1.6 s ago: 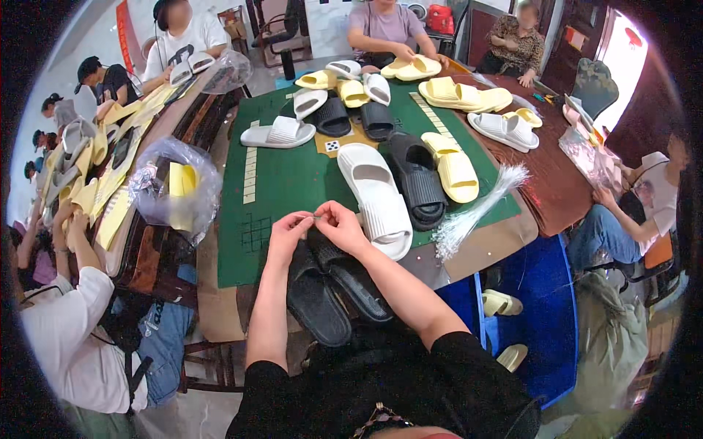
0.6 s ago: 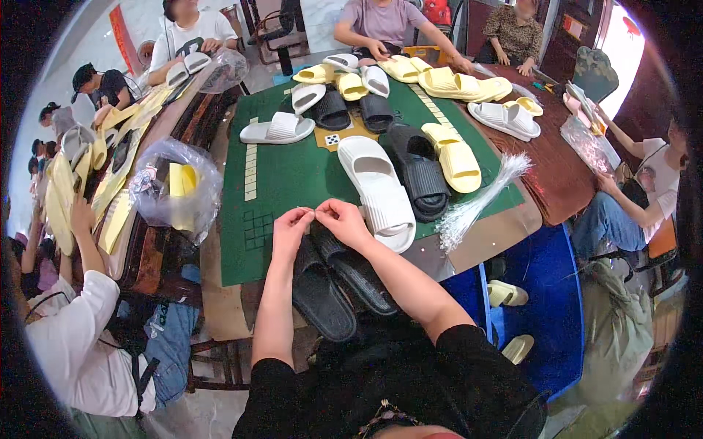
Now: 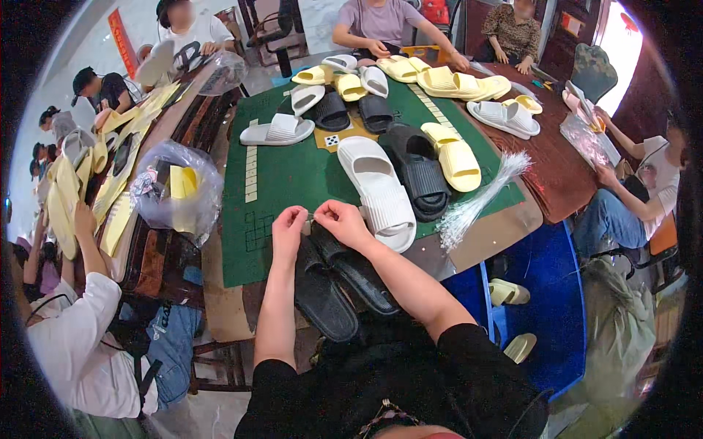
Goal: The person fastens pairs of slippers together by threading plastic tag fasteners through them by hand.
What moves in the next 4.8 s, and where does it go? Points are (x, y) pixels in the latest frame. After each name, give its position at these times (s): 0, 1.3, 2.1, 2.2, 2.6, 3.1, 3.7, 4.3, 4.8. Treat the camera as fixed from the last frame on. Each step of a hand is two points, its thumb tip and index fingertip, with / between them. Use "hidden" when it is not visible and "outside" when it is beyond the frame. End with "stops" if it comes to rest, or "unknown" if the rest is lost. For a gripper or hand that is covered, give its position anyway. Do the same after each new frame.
right hand: (317, 215)/(320, 215) (317, 218)/(320, 217) (320, 216)/(323, 216) (320, 215)/(323, 215) (318, 216)/(322, 215) (317, 215)/(319, 212) (361, 219)/(364, 214) unknown

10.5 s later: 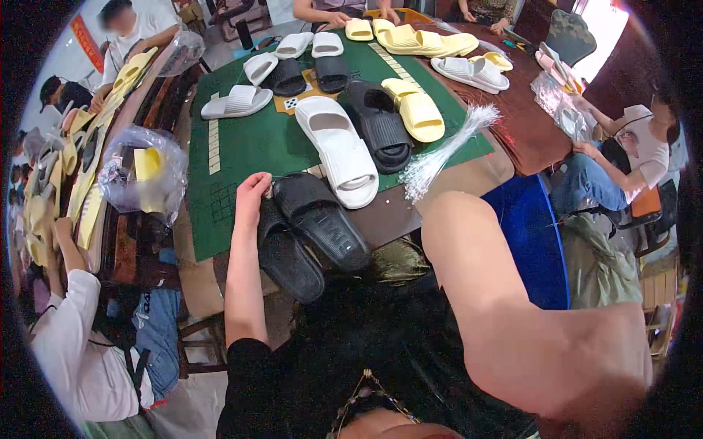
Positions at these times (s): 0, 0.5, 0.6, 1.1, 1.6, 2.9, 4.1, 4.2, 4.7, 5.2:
black slipper: (287, 258) (287, 258) (287, 258) (287, 258) (289, 264) (189, 244) (182, 234) stops
black slipper: (321, 222) (321, 222) (321, 222) (321, 222) (322, 223) (226, 240) (217, 236) stops
white slipper: (346, 164) (346, 164) (346, 164) (346, 164) (346, 164) (346, 164) (343, 160) (337, 157) (318, 221) (323, 222)
white slipper: (326, 130) (326, 130) (326, 130) (326, 130) (326, 130) (326, 130) (325, 129) (326, 126) (321, 171) (325, 165)
left hand: (267, 175)/(271, 174) (268, 174)/(271, 175) (269, 174)/(272, 174) (272, 178)/(272, 179) (271, 197)/(266, 188) (206, 232)/(195, 229) (338, 189)/(338, 155) (323, 190)/(327, 160) (292, 243)/(286, 216) (291, 248)/(288, 226)
right hand: (599, 359)/(612, 352) (610, 352)/(637, 350) (612, 347)/(642, 346) (354, 240)/(364, 245) (326, 209)/(337, 212) (322, 230)/(334, 228) (355, 187)/(355, 193) (355, 183)/(358, 188) (334, 185)/(350, 156) (348, 161)/(349, 140)

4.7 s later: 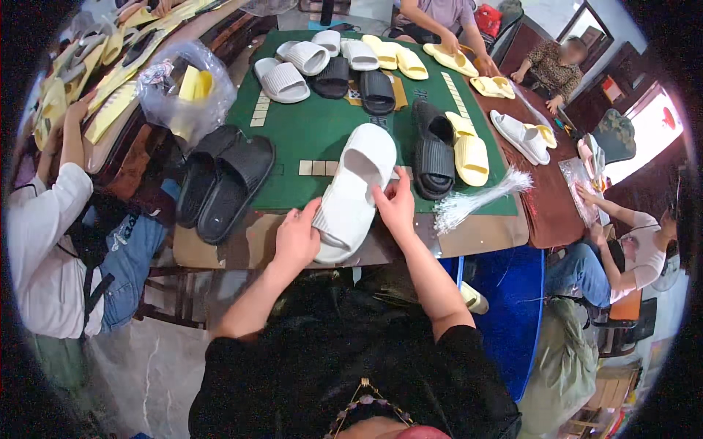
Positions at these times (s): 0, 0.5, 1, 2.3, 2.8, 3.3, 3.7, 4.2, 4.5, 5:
white slipper: (345, 216) (358, 220) (371, 207) (332, 222) (331, 224) (336, 232) stops
white slipper: (366, 170) (382, 166) (396, 146) (377, 213) stops
plastic tag fastener: hidden hidden hidden hidden hidden (436, 209) (429, 194) (365, 188) (358, 193) (366, 200)
left hand: (312, 227)/(317, 199) (315, 232)/(321, 209) (332, 225)/(339, 192) (360, 194)/(366, 171) (359, 194)/(366, 170) (361, 194)/(366, 170) (360, 193)/(366, 169) (356, 191)/(362, 185) (343, 182)/(344, 179) (349, 185)/(352, 180)
right hand: (373, 188)/(396, 168) (402, 173)/(411, 154) (425, 162)/(431, 148) (386, 199)/(387, 183) (461, 206)/(462, 199) (437, 209)/(438, 206) (433, 197)/(433, 193) (369, 192)/(377, 177) (371, 209)/(373, 205) (379, 226)/(383, 225)

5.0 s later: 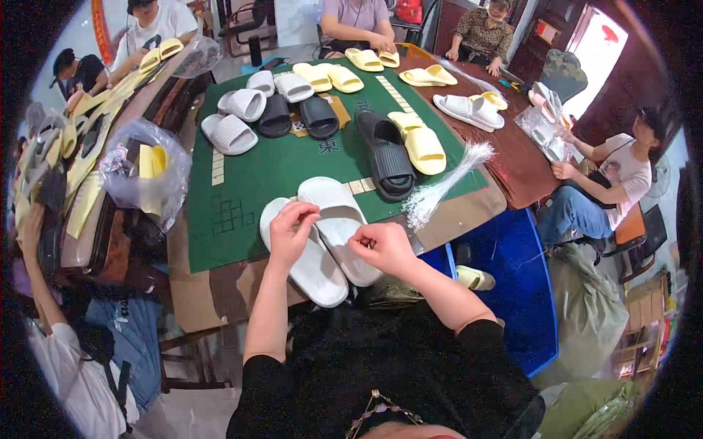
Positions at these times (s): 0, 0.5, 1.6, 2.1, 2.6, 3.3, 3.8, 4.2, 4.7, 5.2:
white slipper: (342, 230) (342, 230) (342, 230) (342, 230) (342, 230) (356, 235) (356, 240) (361, 235) (356, 238) (350, 243)
plastic tag fastener: (334, 224) (297, 238) (325, 219) (292, 205) (286, 197) (327, 196) (329, 199) (330, 197) (307, 191) (294, 181)
left hand: (314, 215)/(315, 210) (270, 217)/(267, 219) (283, 211)/(280, 208) (284, 209)/(281, 206) (280, 199)/(278, 195) (318, 199)/(324, 195) (322, 205)/(327, 201) (322, 203)/(327, 198) (299, 187)/(303, 181) (288, 182)/(290, 174)
right hand: (353, 244)/(357, 242) (326, 263)/(333, 263) (368, 238)/(370, 236) (437, 203)/(434, 205) (382, 214)/(378, 210) (342, 230)/(363, 189) (337, 222)/(354, 196) (342, 222)/(357, 192) (346, 242)/(353, 202) (300, 185)/(303, 180)

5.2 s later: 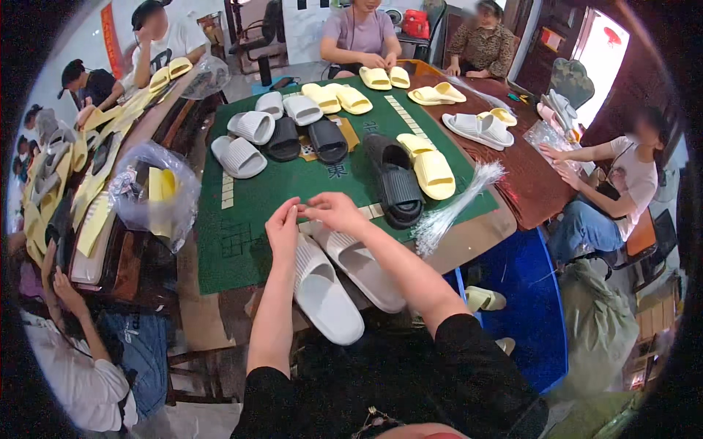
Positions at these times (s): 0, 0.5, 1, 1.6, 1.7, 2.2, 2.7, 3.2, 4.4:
left hand: (295, 206)/(297, 198) (284, 205)/(278, 195) (297, 204)/(299, 201) (301, 205)/(301, 201) (301, 206)/(300, 203) (302, 208)/(301, 207) (303, 211)/(300, 211) (302, 208)/(303, 205) (305, 211)/(305, 206)

